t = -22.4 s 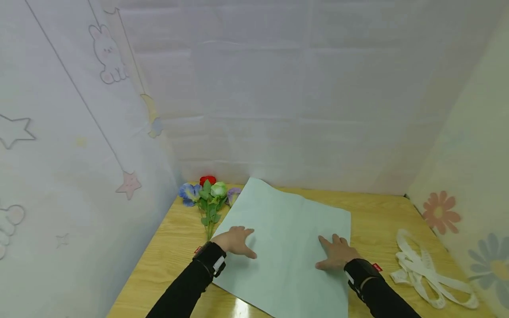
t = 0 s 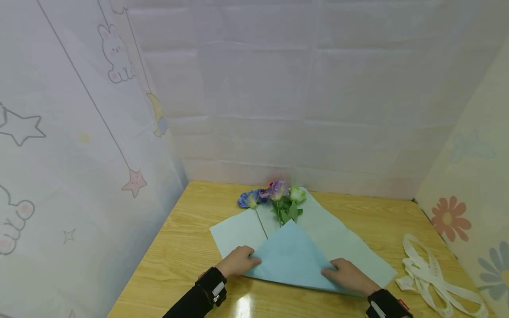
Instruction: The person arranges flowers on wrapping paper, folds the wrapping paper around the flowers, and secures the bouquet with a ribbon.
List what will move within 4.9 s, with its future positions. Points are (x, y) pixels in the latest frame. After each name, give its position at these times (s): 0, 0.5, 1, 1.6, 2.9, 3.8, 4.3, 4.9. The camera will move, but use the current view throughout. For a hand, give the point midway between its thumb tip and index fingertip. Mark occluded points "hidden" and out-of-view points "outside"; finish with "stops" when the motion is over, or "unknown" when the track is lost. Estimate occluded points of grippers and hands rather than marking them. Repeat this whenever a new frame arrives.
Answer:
left hand: (261, 264) (265, 264) (278, 268) (289, 274) (252, 265) (286, 273) stops
right hand: (333, 275) (326, 274) (318, 267) (292, 283) (302, 286) (304, 290) (333, 304) (321, 286)

